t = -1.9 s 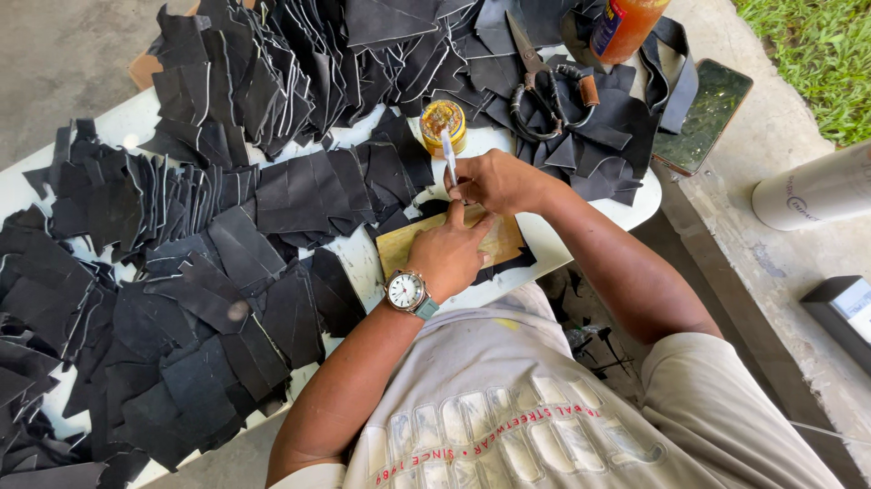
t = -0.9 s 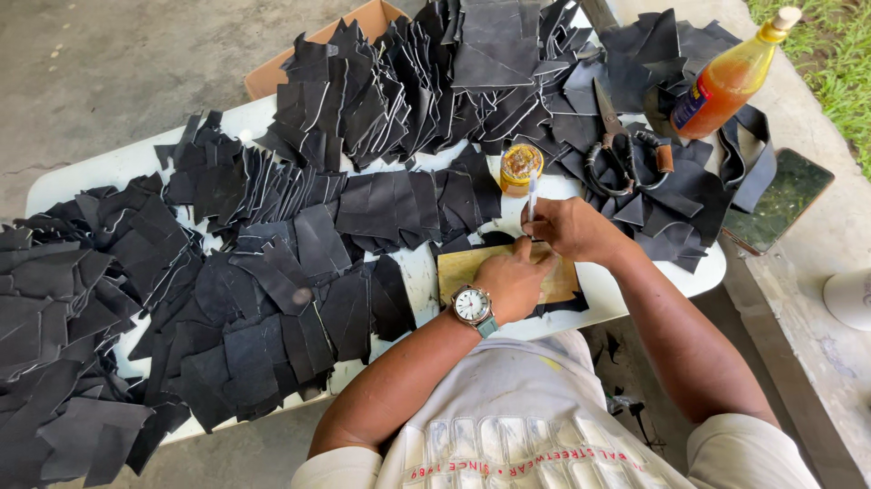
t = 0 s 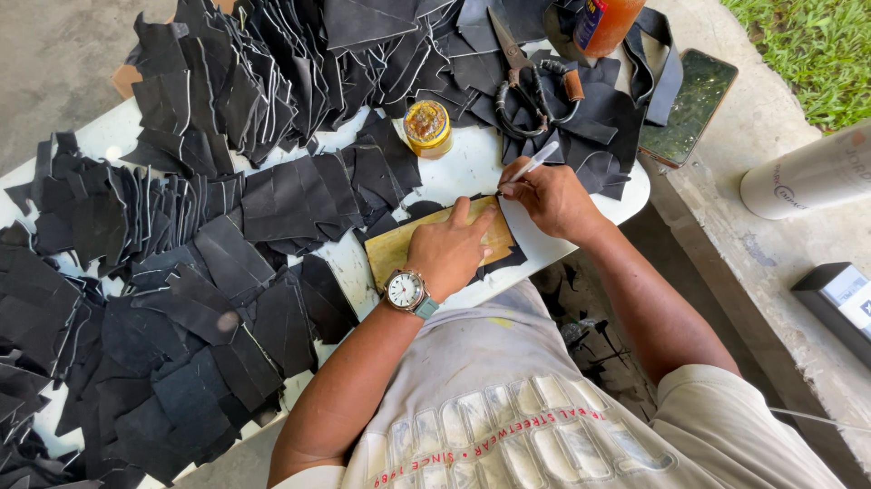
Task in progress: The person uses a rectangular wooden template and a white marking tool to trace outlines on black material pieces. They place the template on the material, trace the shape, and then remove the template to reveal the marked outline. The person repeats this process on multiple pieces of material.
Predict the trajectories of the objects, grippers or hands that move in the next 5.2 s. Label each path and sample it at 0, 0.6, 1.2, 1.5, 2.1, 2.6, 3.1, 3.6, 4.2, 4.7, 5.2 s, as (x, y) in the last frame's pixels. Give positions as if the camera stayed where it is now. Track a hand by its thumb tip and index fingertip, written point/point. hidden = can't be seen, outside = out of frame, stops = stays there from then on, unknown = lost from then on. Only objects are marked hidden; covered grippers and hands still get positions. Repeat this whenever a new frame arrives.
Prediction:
white marking pen: (528, 166) (528, 166) (539, 210) (537, 208) (545, 213) (540, 221) (543, 223) (530, 231) (526, 225) stops
right hand: (506, 189)/(507, 181) (505, 191)/(508, 184) (523, 235)/(522, 229) (519, 238)/(518, 230) (522, 237)/(523, 233) (527, 241)/(522, 232) (531, 239)/(519, 231) (516, 246)/(516, 239) stops

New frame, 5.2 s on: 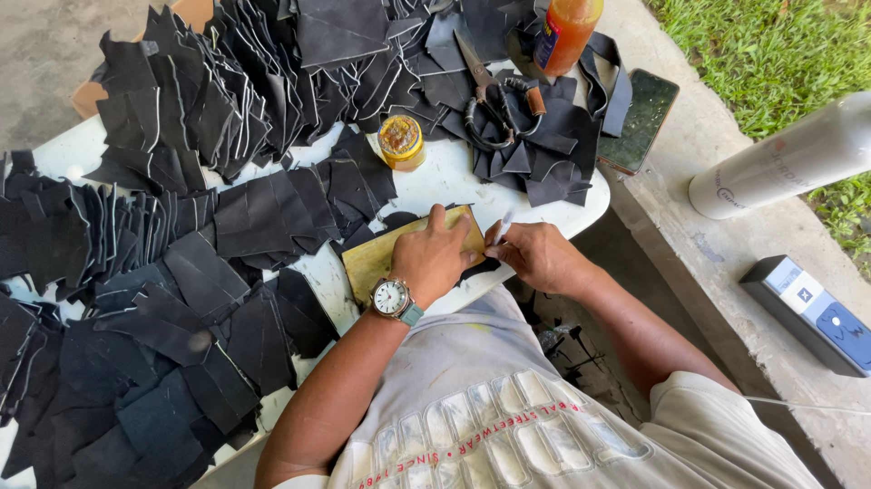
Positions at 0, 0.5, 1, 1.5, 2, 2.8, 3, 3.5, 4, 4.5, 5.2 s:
white marking pen: (501, 230) (504, 232) (515, 216) (511, 227) (482, 246) (508, 231) (487, 247) (484, 246) (489, 248) (484, 251) (486, 242)
left hand: (474, 257)/(466, 216) (476, 256)/(467, 220) (477, 252)/(469, 214) (439, 252)/(471, 236) (439, 250)/(470, 238) (436, 251)/(468, 239) (440, 252)/(470, 237) (439, 256)/(470, 237) (444, 259)/(468, 238) (444, 258)/(468, 238) (446, 262)/(460, 237)
right hand: (491, 253)/(491, 242) (496, 254)/(490, 243) (496, 243)/(495, 233) (497, 251)/(492, 243) (477, 268)/(474, 260) (491, 253)/(491, 246) (476, 269)/(475, 261) (467, 267)/(470, 261) stops

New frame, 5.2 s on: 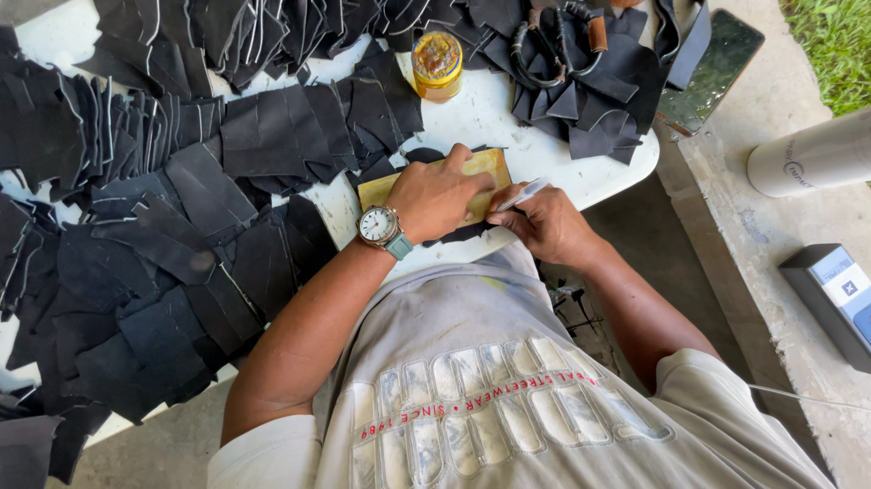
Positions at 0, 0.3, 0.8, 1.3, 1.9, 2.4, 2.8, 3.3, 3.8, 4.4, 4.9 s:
white marking pen: (519, 197) (504, 211) (479, 216) (510, 201) (467, 217) (480, 212) (463, 219) (484, 201) (462, 221) (528, 192) (451, 218)
left hand: (470, 213)/(489, 188) (446, 215)/(485, 191) (440, 213)/(486, 190) (432, 210)/(479, 189) (425, 223)/(456, 203) (416, 222)/(456, 207) (433, 228)/(459, 205) (406, 229)/(450, 208) stops
right hand: (493, 221)/(499, 213) (471, 229)/(475, 223) (458, 236)/(459, 229) (475, 226)/(479, 218) (442, 240)/(443, 232) (448, 238)/(452, 229) (441, 238)/(442, 229) (478, 224)/(485, 211) (436, 240)/(435, 233) (518, 211)/(516, 202) (432, 241)/(432, 233)

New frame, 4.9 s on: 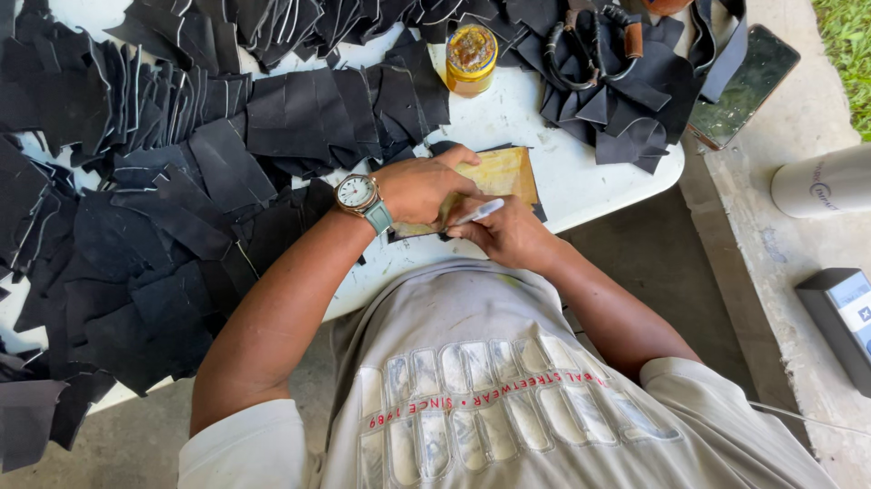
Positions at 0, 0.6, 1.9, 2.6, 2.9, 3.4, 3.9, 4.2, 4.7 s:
white marking pen: (478, 213) (497, 212) (479, 226) (469, 218) (437, 230) (436, 233) (517, 128) (405, 182) (405, 205)
left hand: (432, 221)/(479, 200) (432, 222)/(475, 198) (456, 221)/(492, 205) (415, 211)/(459, 194) (425, 219)/(468, 193) (425, 217)/(467, 196) (462, 213)/(459, 203) (516, 260)/(486, 215) (530, 265)/(498, 225)
right hand: (456, 235)/(457, 227) (464, 231)/(464, 222) (463, 240)/(464, 235) (442, 234)/(441, 227) (421, 237)/(416, 231) (420, 243)/(417, 236) (466, 163)/(465, 153) (397, 222)/(400, 214) (398, 229)/(398, 222)

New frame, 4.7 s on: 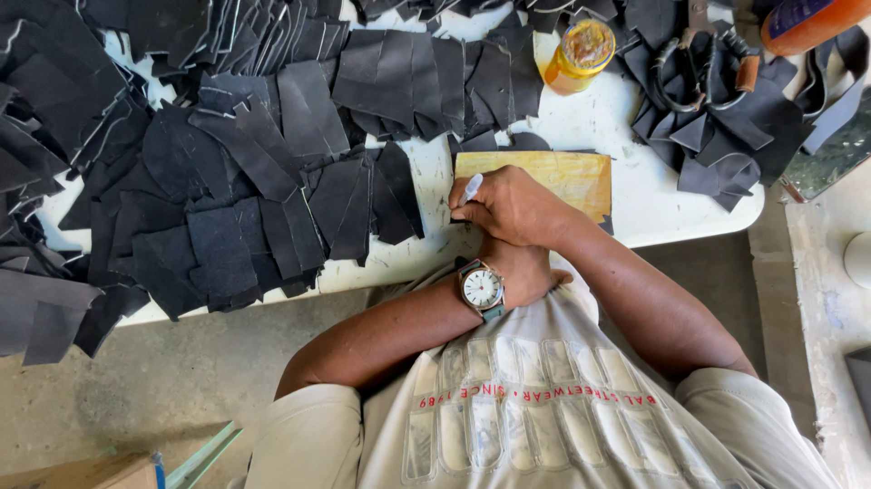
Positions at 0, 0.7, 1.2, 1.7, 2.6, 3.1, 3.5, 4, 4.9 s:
white marking pen: (470, 190) (473, 187) (473, 191) (474, 192) (467, 184) (468, 181) (471, 191) (469, 193) (487, 113)
left hand: (568, 278)/(542, 231) (569, 278)/(539, 234) (569, 278)/(541, 231) (567, 281)/(540, 229) (567, 278)/(540, 229) (567, 278)/(538, 231) (567, 279)/(534, 234) (566, 279)/(536, 232) (562, 272)/(545, 208)
right hand: (456, 212)/(458, 205) (461, 212)/(464, 206) (459, 214)/(460, 208) (463, 216)/(461, 210) (458, 212)/(463, 204) (459, 210)/(461, 203) (462, 217)/(461, 208) (461, 221)/(464, 214) (468, 148)/(474, 140)

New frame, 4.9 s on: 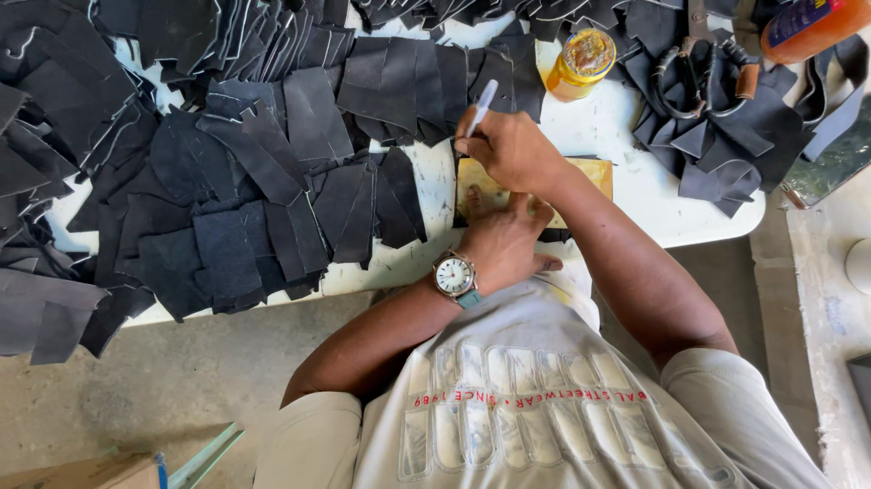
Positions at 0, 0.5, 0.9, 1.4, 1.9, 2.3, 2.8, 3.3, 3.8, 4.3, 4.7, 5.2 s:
white marking pen: (479, 111) (448, 120) (491, 114) (626, 111) (472, 117) (494, 107) (660, 129) (653, 144) (655, 182) (649, 200) (638, 203) (594, 178)
rectangular wooden template: (533, 192) (533, 192) (533, 192) (533, 192) (533, 192) (533, 192) (533, 192) (533, 192) (533, 192) (533, 192) (533, 192) (544, 225)
left hand: (557, 270)/(539, 206) (551, 270)/(545, 201) (556, 264)/(543, 197) (560, 259)/(543, 194) (560, 265)/(546, 189) (561, 260)/(547, 187) (561, 223)/(550, 192) (565, 221)/(583, 169) (562, 220)/(582, 167) (562, 221)/(583, 167) (561, 222)/(584, 168) (568, 230)/(551, 181)
right hand: (460, 147)/(467, 138) (447, 152)/(451, 142) (471, 147)/(473, 143) (593, 147)/(597, 144) (478, 147)/(486, 135) (473, 142)/(472, 136) (621, 151)/(624, 144) (622, 162)/(627, 153) (625, 199)/(630, 193) (620, 218)/(622, 211) (613, 219)/(615, 210) (617, 210)/(614, 168)

